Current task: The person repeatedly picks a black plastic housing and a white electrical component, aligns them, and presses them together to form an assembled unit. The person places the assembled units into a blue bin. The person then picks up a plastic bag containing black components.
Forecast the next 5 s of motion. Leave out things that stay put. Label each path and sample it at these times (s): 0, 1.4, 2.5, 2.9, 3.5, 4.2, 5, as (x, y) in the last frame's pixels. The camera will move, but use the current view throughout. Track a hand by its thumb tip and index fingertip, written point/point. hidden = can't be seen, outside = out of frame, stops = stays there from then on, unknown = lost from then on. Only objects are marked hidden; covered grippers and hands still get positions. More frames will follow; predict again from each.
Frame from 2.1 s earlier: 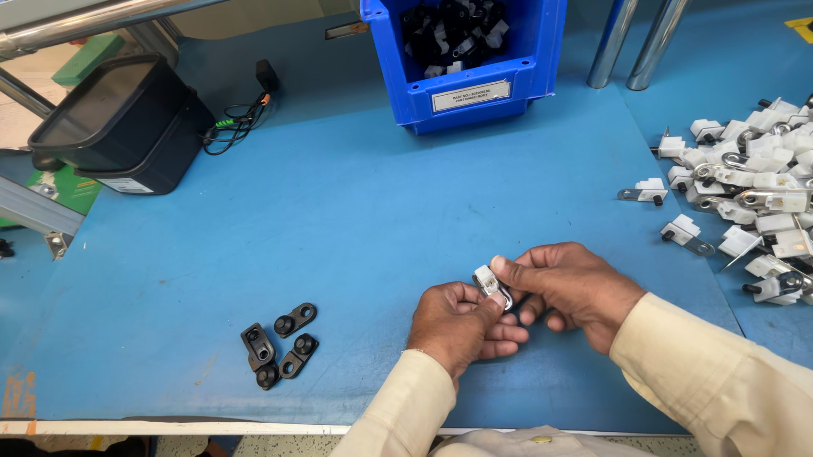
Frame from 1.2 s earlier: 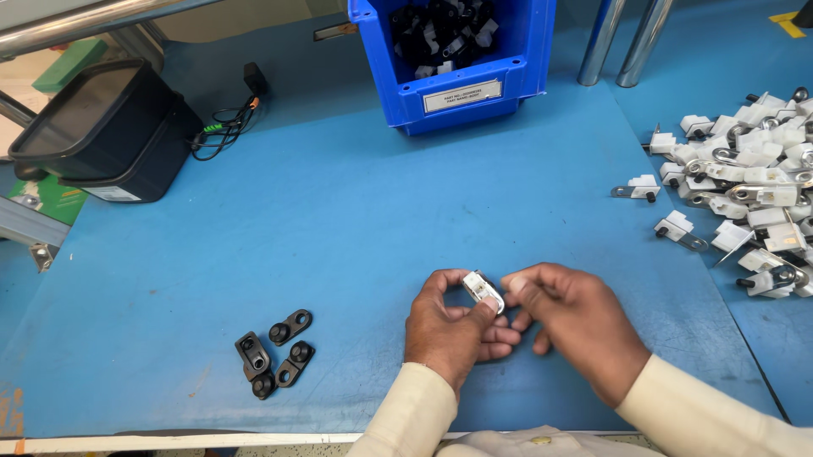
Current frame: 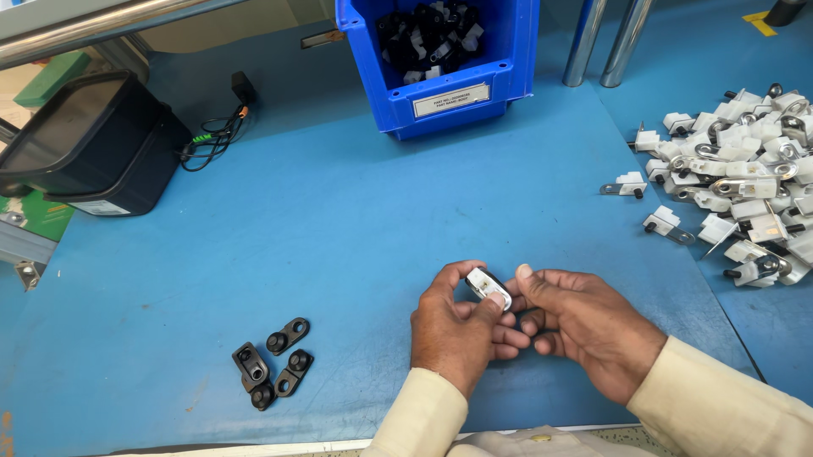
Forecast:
white switch with metal tab: (488, 287) (505, 299) (485, 298) (494, 298) (481, 292) (491, 285) (486, 282)
black plastic housing: (493, 278) (508, 319) (473, 296) (484, 296) (481, 281) (495, 278) (492, 277)
left hand: (496, 297)/(484, 269) (510, 304)/(499, 285) (484, 307)/(502, 318) (503, 308)/(515, 323) (493, 305)/(502, 316) (504, 292)/(488, 264) (503, 281)/(486, 274)
right hand: (518, 267)/(507, 302) (505, 277)/(512, 292) (508, 261)/(508, 281) (501, 285)/(514, 315) (513, 316)/(501, 298) (519, 278)/(508, 302) (517, 274)/(511, 293)

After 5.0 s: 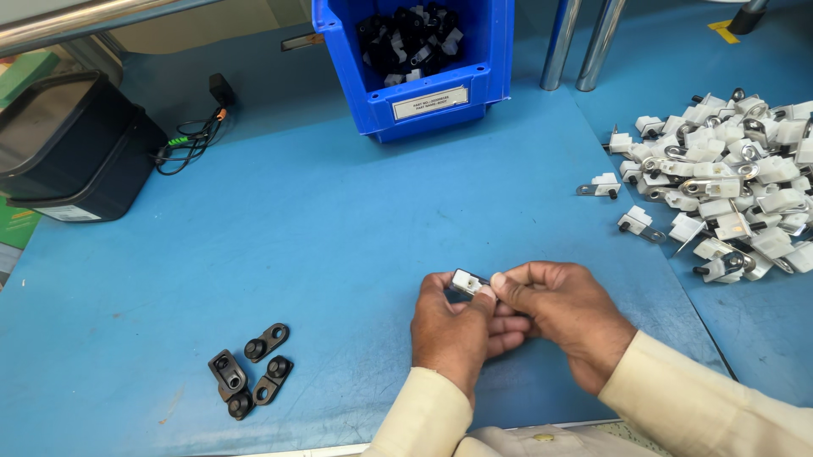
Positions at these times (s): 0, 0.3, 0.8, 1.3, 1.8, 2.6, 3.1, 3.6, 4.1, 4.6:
white switch with metal tab: (469, 283) (477, 299) (493, 286) (492, 290) (493, 290) (486, 274) (496, 281) (502, 283) (483, 281) (479, 307)
black plastic housing: (475, 278) (468, 294) (492, 279) (485, 284) (486, 283) (484, 266) (502, 274) (507, 287) (491, 288) (477, 323)
left hand: (486, 282)/(469, 276) (493, 292)/(476, 285) (487, 287)/(497, 293) (503, 289)/(489, 284) (505, 286)/(488, 284) (491, 268)/(492, 276) (492, 278)/(504, 293) (486, 269)/(489, 288) (459, 268)/(484, 285) (412, 274)/(415, 287)
right hand: (499, 275)/(494, 294) (491, 277)/(497, 290) (520, 248)/(505, 276) (516, 259)/(510, 281) (509, 262)/(504, 278) (524, 253)/(500, 275) (505, 284)/(498, 266) (522, 290)/(505, 273) (505, 263)/(491, 269) (482, 283)/(478, 288)

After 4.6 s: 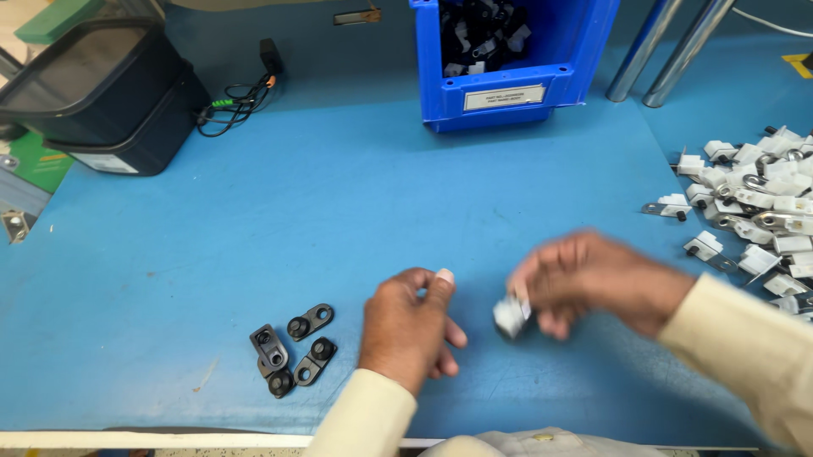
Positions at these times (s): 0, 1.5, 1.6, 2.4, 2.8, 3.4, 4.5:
black plastic housing: (268, 347) (262, 343) (260, 327) (506, 312) (507, 318) (560, 306) (544, 299)
white switch with metal tab: (671, 206) (587, 252) (584, 252) (581, 259) (574, 253) (560, 280) (553, 286)
left hand: (448, 271)/(446, 284) (253, 332)/(244, 324) (258, 322)/(250, 310) (490, 304)/(482, 298) (489, 308)/(476, 307) (531, 291)/(515, 293) (512, 285)/(514, 299)
right hand: (518, 289)/(510, 294) (568, 265)/(572, 249) (569, 264)/(570, 243) (566, 272)/(564, 245) (559, 264)/(565, 240) (543, 290)/(549, 270) (539, 304)/(542, 276)

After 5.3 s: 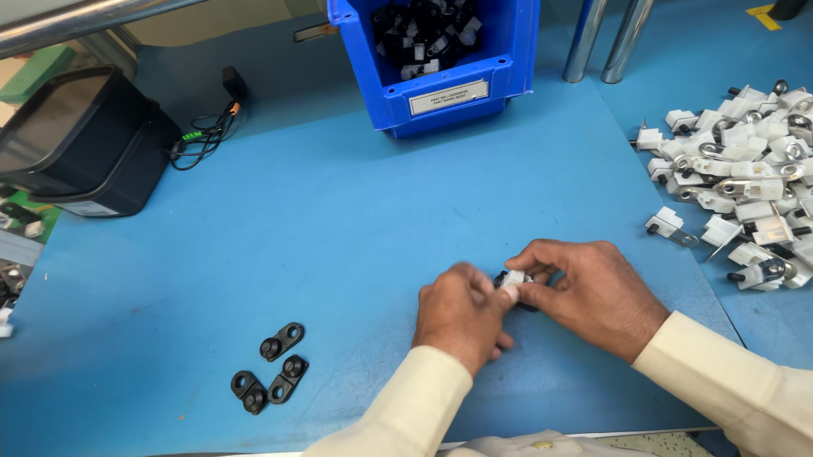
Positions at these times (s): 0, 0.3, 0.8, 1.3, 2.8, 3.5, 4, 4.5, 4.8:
black plastic housing: (507, 284) (504, 279) (517, 294) (513, 293) (512, 301) (482, 277) (503, 273) (474, 267) (494, 281)
white switch with metal tab: (513, 279) (514, 276) (514, 270) (510, 270) (498, 288) (479, 286) (496, 283) (469, 275) (490, 288)
left hand: (505, 290)/(494, 302) (545, 291)/(506, 312) (517, 288)/(504, 305) (502, 280)/(505, 301) (508, 301)/(487, 290) (493, 297)/(480, 283) (512, 297)/(500, 261) (481, 280)/(471, 265) (494, 285)/(481, 288)
right hand: (513, 292)/(511, 266) (522, 283)/(510, 262) (514, 273)/(504, 260) (507, 273)/(503, 260) (502, 266)/(521, 300) (511, 310)/(500, 287) (511, 276)/(519, 300) (494, 280)/(488, 279) (503, 279)/(502, 290)

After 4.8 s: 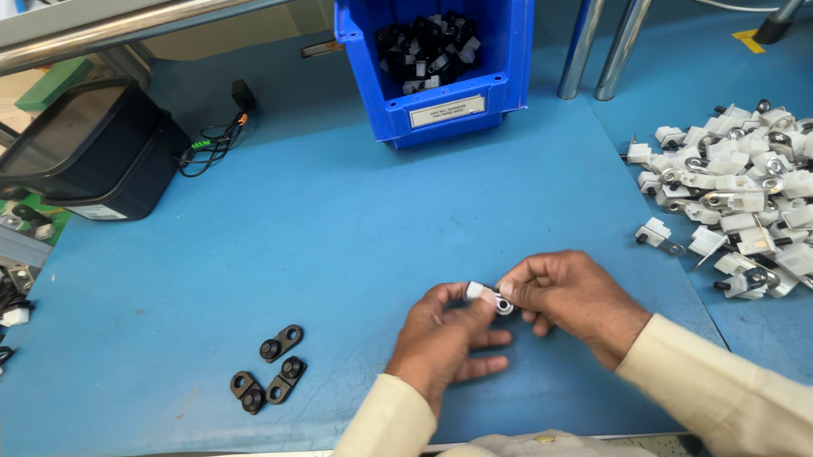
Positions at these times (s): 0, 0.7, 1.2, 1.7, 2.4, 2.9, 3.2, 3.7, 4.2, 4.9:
black plastic housing: (490, 289) (502, 287) (494, 270) (488, 279) (490, 296) (489, 295) (491, 287) (501, 282) (494, 280) (502, 282)
white switch with metal tab: (486, 296) (498, 280) (494, 276) (493, 283) (498, 296) (497, 299) (496, 296) (506, 288) (499, 288) (495, 285)
left hand: (490, 292)/(478, 297) (485, 268)/(503, 287) (487, 278)/(495, 286) (496, 287)/(491, 289) (504, 300)/(489, 299) (495, 298)/(489, 300) (506, 299)/(494, 297) (506, 283)/(500, 302) (513, 284)/(497, 295) (505, 295)/(490, 281)
right hand: (499, 287)/(498, 299) (513, 260)/(512, 285) (524, 258)/(504, 282) (513, 257)/(502, 287) (504, 266)/(505, 291) (508, 270)/(504, 289) (509, 273)/(505, 285) (525, 252)/(513, 284) (519, 262)/(511, 289) (513, 295)/(500, 273)

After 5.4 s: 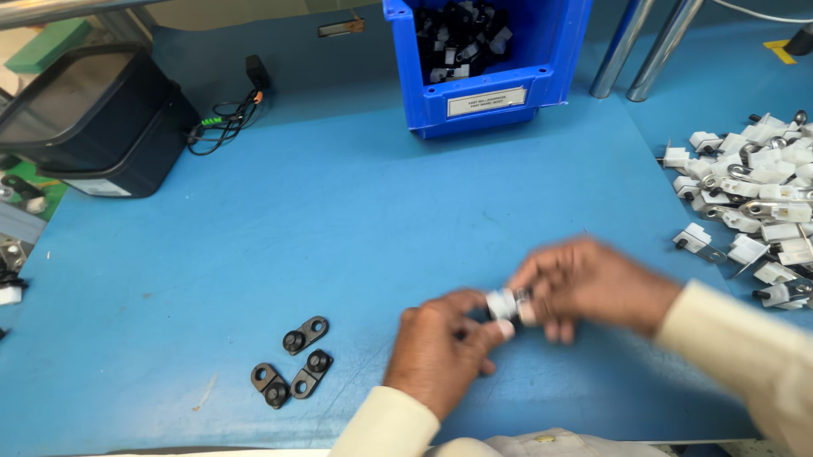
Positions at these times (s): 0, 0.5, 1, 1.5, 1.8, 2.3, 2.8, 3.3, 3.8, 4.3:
black plastic housing: (305, 334) (305, 334) (304, 332) (435, 288) (487, 313) (496, 308) (534, 307) (524, 306) (505, 301) (502, 297)
white switch with metal tab: (695, 240) (695, 240) (695, 240) (526, 284) (562, 265) (564, 265) (545, 282) (533, 284) (523, 296) (517, 293)
left hand: (507, 327)/(496, 302) (240, 306)/(236, 290) (297, 354)/(288, 336) (417, 291)/(420, 280) (471, 302)/(464, 306) (478, 301)/(473, 289) (513, 295)/(499, 289) (516, 301)/(494, 320) (493, 287)/(496, 310) (494, 289)/(489, 301)
right hand: (519, 291)/(505, 281) (653, 228)/(657, 200) (576, 273)/(565, 235) (519, 290)/(528, 264) (550, 278)/(562, 249) (557, 274)/(564, 243) (539, 296)/(543, 275) (527, 296)/(528, 268) (516, 307)/(517, 285) (507, 303)/(502, 273)

